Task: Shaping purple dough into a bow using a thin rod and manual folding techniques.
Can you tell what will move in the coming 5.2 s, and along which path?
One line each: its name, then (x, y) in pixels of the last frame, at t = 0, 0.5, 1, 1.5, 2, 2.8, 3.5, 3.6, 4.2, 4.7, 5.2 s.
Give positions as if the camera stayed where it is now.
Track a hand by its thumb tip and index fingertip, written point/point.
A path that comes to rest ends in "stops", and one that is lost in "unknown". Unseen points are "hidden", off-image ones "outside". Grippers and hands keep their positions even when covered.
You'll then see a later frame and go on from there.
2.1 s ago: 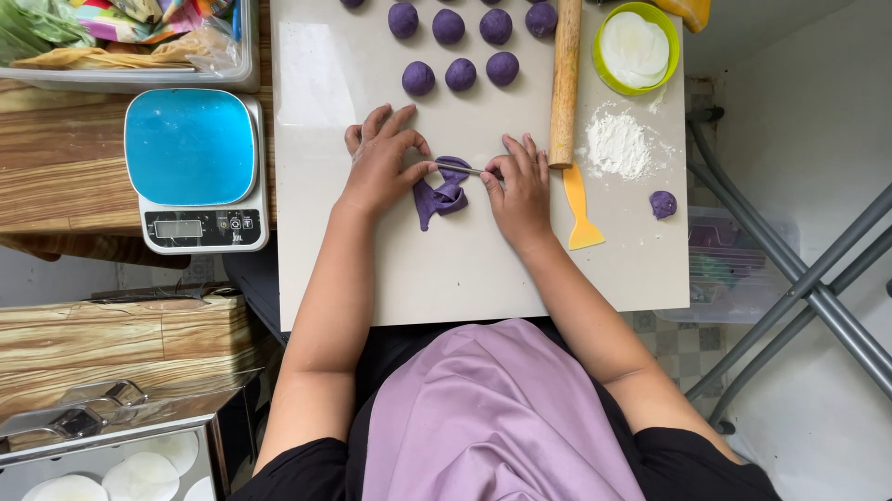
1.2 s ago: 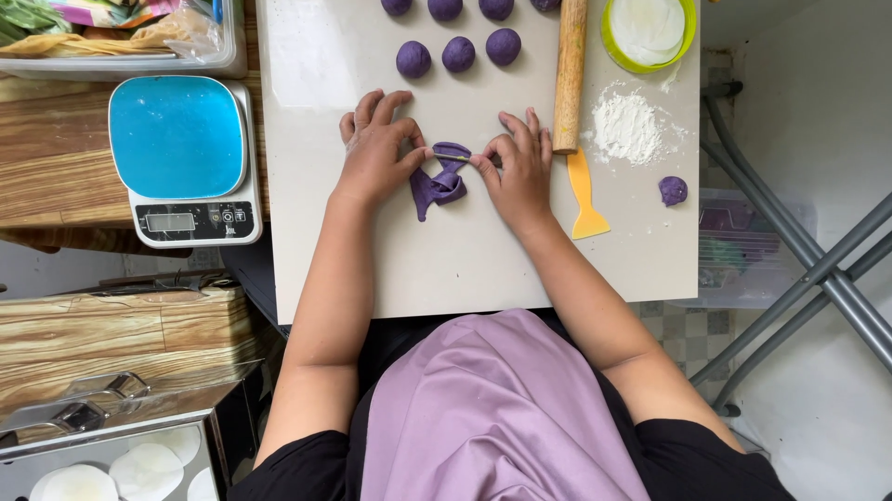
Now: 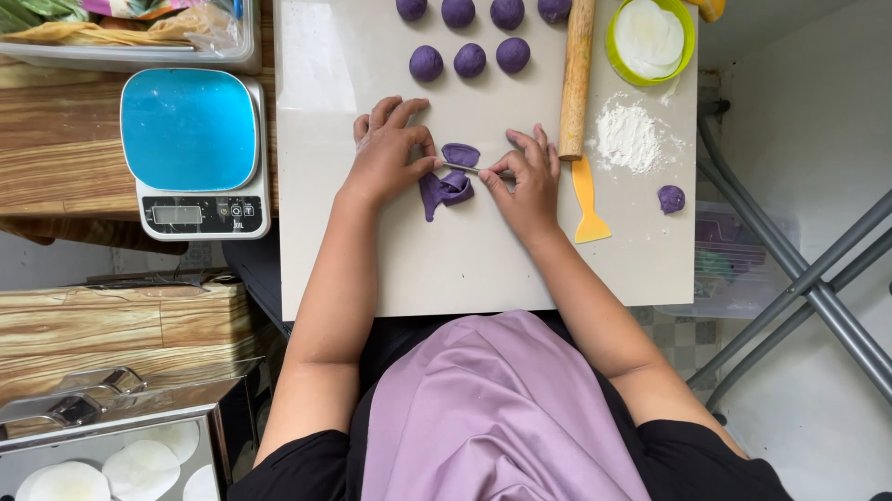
thin metal rod: (463, 168) (467, 159) (466, 147) (468, 143) (466, 142) (460, 144) (464, 158) (462, 160) (457, 151) (462, 143) (459, 161)
left hand: (440, 165)/(431, 162) (444, 150)/(427, 152) (442, 131)/(424, 138) (441, 126)/(427, 130) (437, 141)/(428, 145) (437, 136)/(423, 137) (433, 156)/(422, 151) (432, 159)/(425, 152) (432, 143)/(417, 144) (440, 137)/(423, 138) (435, 161)/(426, 159)
right hand: (478, 173)/(498, 175) (483, 159)/(502, 159) (487, 136)/(503, 137) (489, 132)/(504, 132) (491, 142)/(496, 145) (475, 141)/(496, 145) (464, 165)/(487, 163) (463, 167)/(484, 164) (467, 152)/(492, 154) (471, 143)/(495, 149) (468, 161)/(494, 161)

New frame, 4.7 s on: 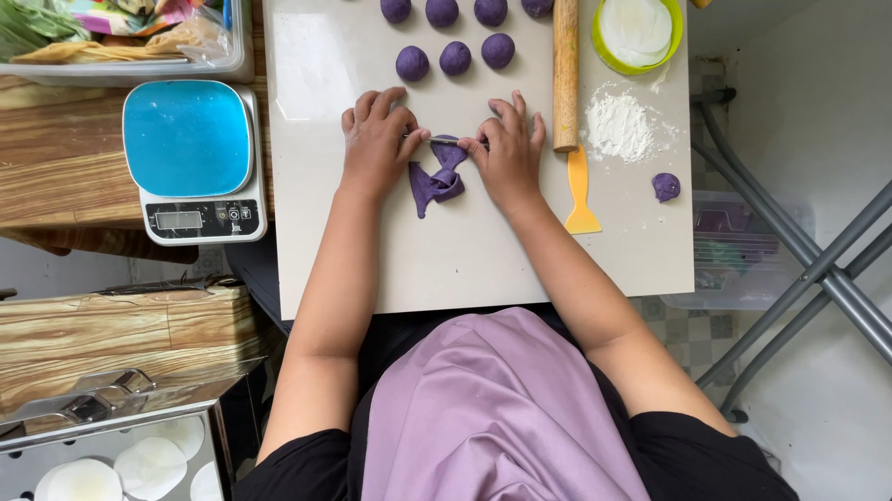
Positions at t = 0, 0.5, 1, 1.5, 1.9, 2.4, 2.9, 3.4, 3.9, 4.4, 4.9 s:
thin metal rod: (450, 139) (448, 157) (452, 147) (451, 147) (453, 135) (451, 150) (446, 160) (450, 148) (451, 147) (452, 136) (457, 137)
left hand: (428, 134)/(411, 136) (424, 158)/(415, 156) (433, 145)/(415, 142) (427, 147)/(416, 146) (427, 129)/(411, 129) (423, 148)/(412, 148) (423, 160)/(416, 159) (427, 141)/(413, 141) (428, 148)/(413, 147) (428, 129)/(412, 131) (426, 139)/(416, 130)
right hand: (459, 139)/(484, 144) (457, 156)/(483, 156) (460, 140)/(484, 144) (464, 144)/(486, 147) (467, 131)/(486, 136) (466, 149)/(483, 152) (454, 161)/(475, 161) (462, 141)/(483, 147) (465, 149)/(480, 152) (467, 133)/(486, 138) (470, 140)/(483, 140)

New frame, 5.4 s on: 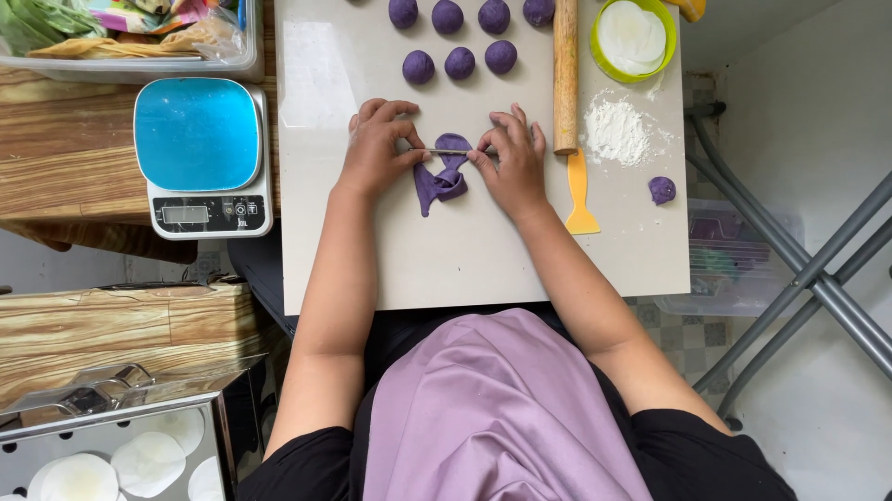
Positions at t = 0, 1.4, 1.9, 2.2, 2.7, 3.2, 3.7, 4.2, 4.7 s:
thin metal rod: (453, 152) (459, 132) (455, 153) (453, 146) (455, 132) (459, 128) (455, 151) (455, 138) (455, 128)
left hand: (426, 154)/(419, 152) (422, 127)/(420, 124) (427, 150)/(425, 151) (431, 145)/(422, 144) (431, 124)/(418, 124) (434, 118)/(420, 120) (424, 150)/(419, 150) (429, 134)/(417, 133) (427, 121)/(416, 121)
right hand: (466, 152)/(484, 153) (475, 136)/(489, 137) (465, 156)/(484, 157) (469, 148)/(485, 149) (470, 130)/(489, 134) (471, 127)/(489, 131) (469, 151)/(487, 153) (471, 138)/(487, 141) (471, 129)/(487, 133)

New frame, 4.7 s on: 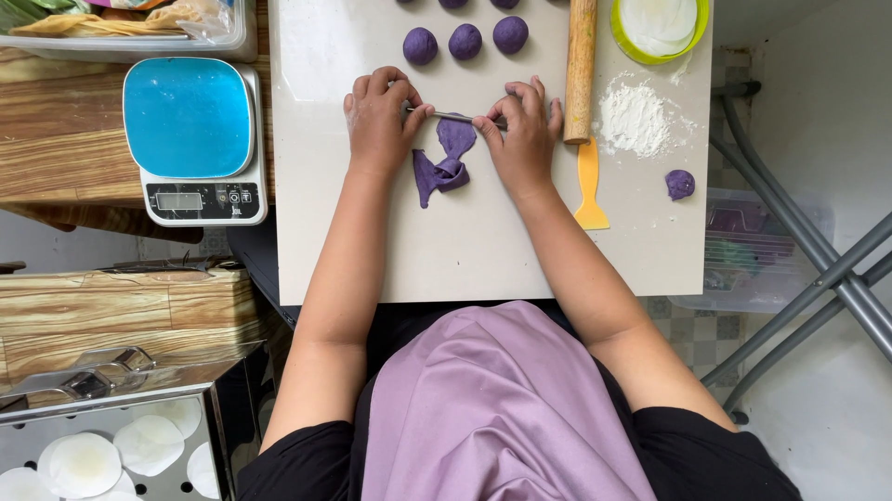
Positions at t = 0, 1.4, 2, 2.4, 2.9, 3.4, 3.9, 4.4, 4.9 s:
thin metal rod: (459, 117) (461, 125) (465, 111) (461, 119) (458, 135) (453, 121) (461, 117) (459, 128) (454, 122)
left hand: (429, 108)/(416, 109) (436, 121)/(423, 119) (422, 103)/(415, 100) (423, 118)/(415, 126) (422, 142)/(413, 130) (421, 116)/(411, 117) (436, 97)/(413, 93) (437, 136)/(423, 134) (433, 124)/(415, 122)
right hand: (475, 118)/(493, 122) (474, 125)/(494, 130) (483, 117)/(495, 118) (480, 123)/(491, 119) (471, 136)/(481, 139) (472, 121)/(488, 125) (473, 110)/(497, 113) (477, 126)/(492, 122) (473, 119)/(490, 119)

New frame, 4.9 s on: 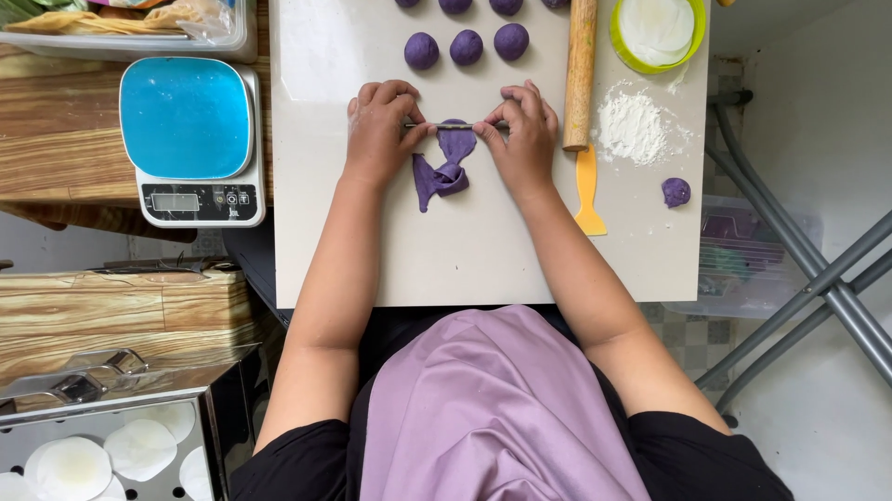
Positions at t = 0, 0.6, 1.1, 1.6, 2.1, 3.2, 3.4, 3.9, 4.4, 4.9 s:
thin metal rod: (456, 127) (458, 121) (457, 124) (462, 110) (475, 107) stops
left hand: (435, 128)/(417, 126) (430, 121)/(417, 119) (421, 127)/(410, 125) (413, 110)/(409, 98) (446, 134)/(447, 122) (449, 133)/(447, 135) (452, 145)/(455, 126) (445, 138)/(452, 131) (441, 146)/(441, 144) (449, 163)/(446, 164)
right hand: (475, 124)/(492, 124) (479, 120)/(491, 120) (475, 123)/(490, 123) (481, 116)/(493, 118) (471, 126)/(474, 121) (460, 132)/(468, 137) (453, 135)/(467, 139) (452, 144)/(465, 139) (454, 147)/(466, 146) (465, 172)/(472, 175)

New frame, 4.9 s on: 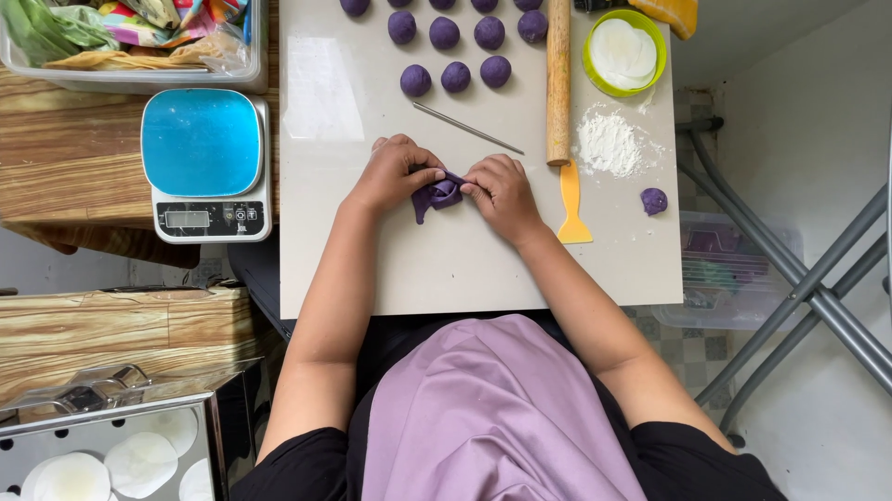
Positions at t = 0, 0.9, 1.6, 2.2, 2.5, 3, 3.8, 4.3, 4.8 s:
right hand: (458, 183)/(465, 186) (456, 185)/(451, 170) (459, 182)/(459, 174) (460, 178)/(466, 178) (456, 184)/(464, 186) stops

